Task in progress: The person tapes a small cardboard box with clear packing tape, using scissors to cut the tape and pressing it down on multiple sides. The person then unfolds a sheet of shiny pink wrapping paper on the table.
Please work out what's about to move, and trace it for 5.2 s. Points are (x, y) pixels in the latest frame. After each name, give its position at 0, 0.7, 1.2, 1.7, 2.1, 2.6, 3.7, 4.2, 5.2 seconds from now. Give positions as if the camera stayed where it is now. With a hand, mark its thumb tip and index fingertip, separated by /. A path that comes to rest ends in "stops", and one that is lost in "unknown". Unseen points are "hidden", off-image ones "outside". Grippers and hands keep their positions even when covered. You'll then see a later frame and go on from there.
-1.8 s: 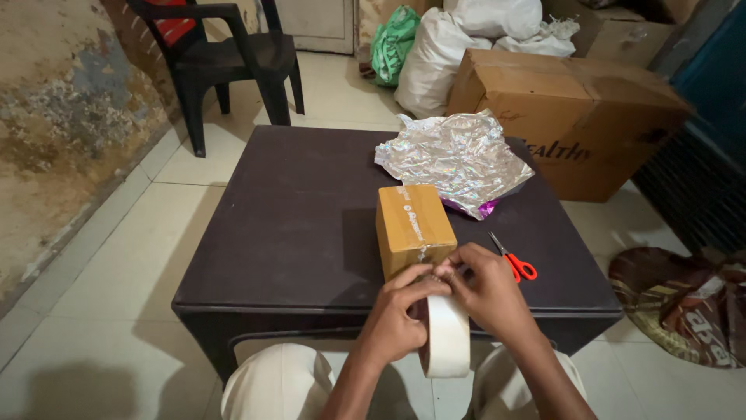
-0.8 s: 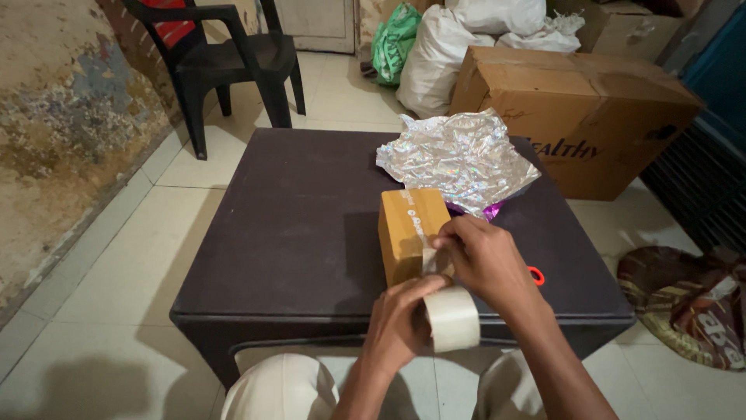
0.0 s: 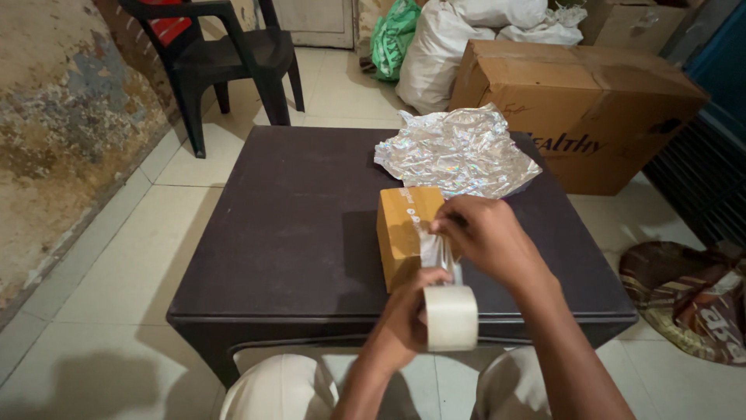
clear packing tape roll: (449, 317) (451, 298) (449, 296) (446, 299) (444, 309) (440, 308) (430, 314) (412, 312) (416, 317)
left hand: (445, 310)/(446, 278) (438, 288)/(446, 263) (441, 283)/(446, 263) (437, 295)/(446, 267) (434, 311)/(444, 278) (434, 313)/(445, 276) (427, 312)/(433, 284) (413, 304)/(420, 286) (414, 302)/(417, 282)
right hand: (437, 226)/(439, 220) (423, 224)/(426, 218) (418, 227)/(422, 218) (408, 230)/(419, 209) (411, 229)/(417, 210) (412, 239)/(409, 226) (411, 268)/(400, 235) (399, 267)/(398, 217) (402, 267)/(398, 222)

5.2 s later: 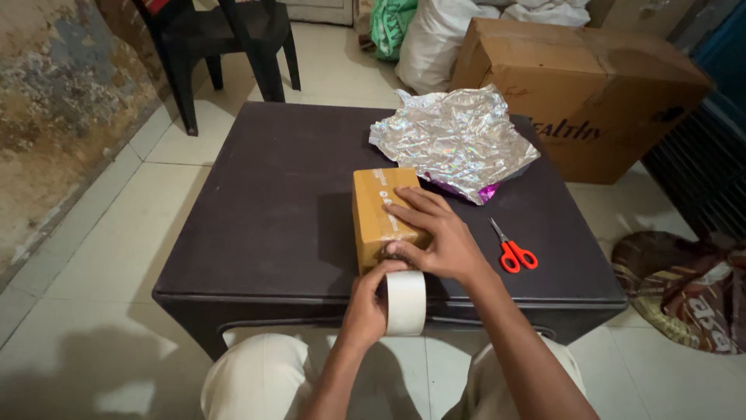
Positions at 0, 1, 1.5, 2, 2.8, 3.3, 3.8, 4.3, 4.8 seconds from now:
clear packing tape roll: (403, 302) (394, 305) (394, 307) (384, 304) stops
red-handled scissors: (512, 249) (512, 249) (512, 249) (512, 249) (484, 243) (401, 223) (363, 233) (381, 239) (434, 255)
left hand: (402, 287)/(406, 268) (396, 289)/(401, 269) (396, 289)/(401, 268) (390, 286)/(396, 268) stops
right hand: (390, 251)/(387, 206) (382, 255)/(381, 204) (500, 225)/(503, 206) (513, 263)/(522, 244) (502, 257)/(487, 244) (408, 243)/(421, 196) (378, 249)/(377, 215) (400, 255)/(396, 215) (448, 276)/(438, 244)

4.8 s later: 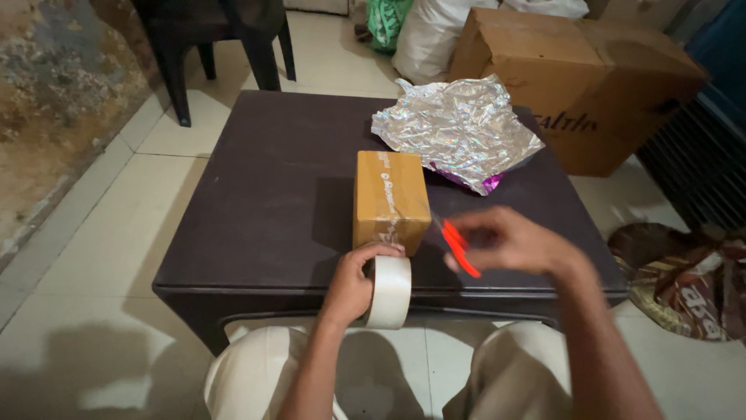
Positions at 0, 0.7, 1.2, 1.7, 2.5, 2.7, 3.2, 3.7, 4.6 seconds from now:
red-handled scissors: (452, 240) (444, 246) (432, 243) (434, 242) (429, 240) (427, 240) (420, 241) (419, 246) (495, 237)
right hand: (456, 264)/(445, 233) (456, 255)/(441, 263) (451, 253)/(432, 260) (451, 250)/(437, 258) (446, 247)/(434, 256) (444, 247)/(431, 257) (435, 252)/(426, 256) (435, 260)/(422, 263) (506, 251)/(505, 248)

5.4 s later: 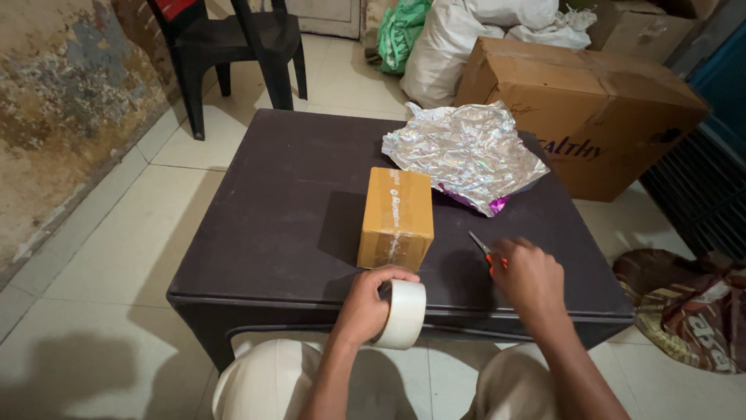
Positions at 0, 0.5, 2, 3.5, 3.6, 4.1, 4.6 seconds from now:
clear packing tape roll: (401, 314) (393, 311) (396, 301) (382, 291) (380, 290) (369, 288) (372, 287)
small cardboard box: (395, 219) (400, 216) (410, 217) (419, 230) (418, 229) (424, 242) (435, 222)
red-handled scissors: (491, 255) (506, 263) stops
left hand: (409, 296)/(415, 281) (400, 296)/(408, 278) (401, 286)/(411, 269) (384, 273)/(395, 258) (383, 272)/(393, 258) (371, 272)/(381, 254) (372, 272)/(383, 254)
right hand: (491, 258)/(494, 252) (401, 258)/(413, 218) (419, 257)/(432, 219) (435, 255)/(451, 208) (437, 258)/(453, 209) (463, 271)/(458, 211) (437, 257)/(488, 190)

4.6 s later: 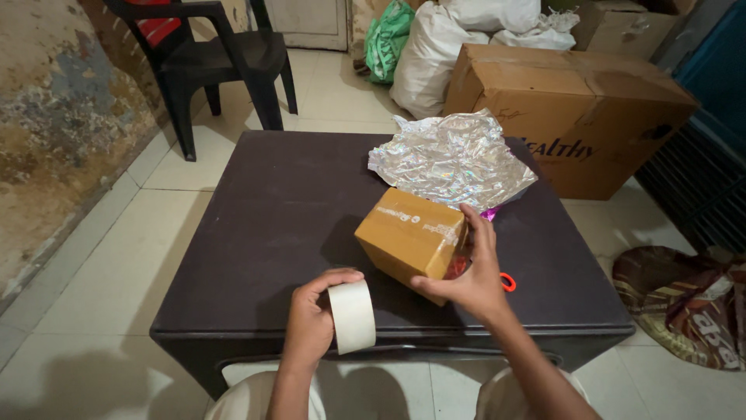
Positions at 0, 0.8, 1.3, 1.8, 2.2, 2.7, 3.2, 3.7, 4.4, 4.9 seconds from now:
clear packing tape roll: (351, 316) (355, 319) (354, 318) (333, 307) (305, 293) (293, 284) (299, 288) (293, 283) (290, 282) (309, 282)
small cardboard box: (413, 243) (405, 244) (403, 241) (392, 238) (343, 182) (307, 173) (327, 187) (294, 169) (248, 137) (248, 142)
left hand: (351, 300)/(360, 280) (356, 301)/(366, 283) (353, 301)/(364, 282) (331, 288)/(338, 268) (297, 278)/(300, 255) (284, 268)/(287, 245) (289, 273)/(291, 248) (283, 271)/(281, 247) (275, 273)/(271, 249) (296, 267)/(295, 244)
right hand: (417, 280)/(465, 206) (381, 270)/(443, 226) (380, 278)/(439, 237) (392, 260)/(440, 227) (383, 179)/(393, 183) (358, 172)/(332, 185) (372, 195)/(365, 215) (279, 193)/(318, 161) (228, 164)/(266, 127) (427, 240)/(441, 226)

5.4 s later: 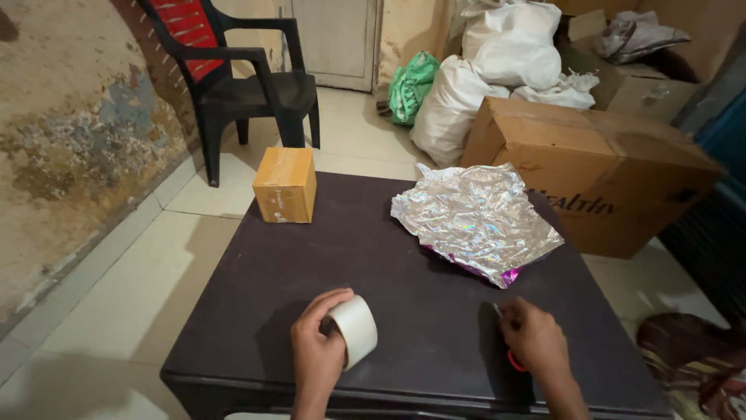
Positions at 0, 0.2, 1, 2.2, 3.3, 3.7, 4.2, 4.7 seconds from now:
clear packing tape roll: (352, 331) (350, 332) (302, 318) (222, 319) stops
shiny silver and pink wrapping paper: (477, 219) (477, 219) (477, 219) (477, 219) (449, 220) (416, 239) (413, 250) (411, 259)
left hand: (340, 324)/(350, 293) (342, 325)/(350, 295) (286, 338)/(309, 305) (235, 352)/(243, 341) (378, 228)/(375, 222) (392, 306)/(395, 306) (361, 310)/(364, 310) (303, 307)/(296, 309)
right hand: (506, 322)/(506, 310) (508, 320)/(512, 309) (314, 340)/(323, 325) (433, 310)/(446, 284) (516, 266)/(514, 260) (419, 313)/(409, 294) (510, 263)/(547, 266) (525, 306)/(540, 282)

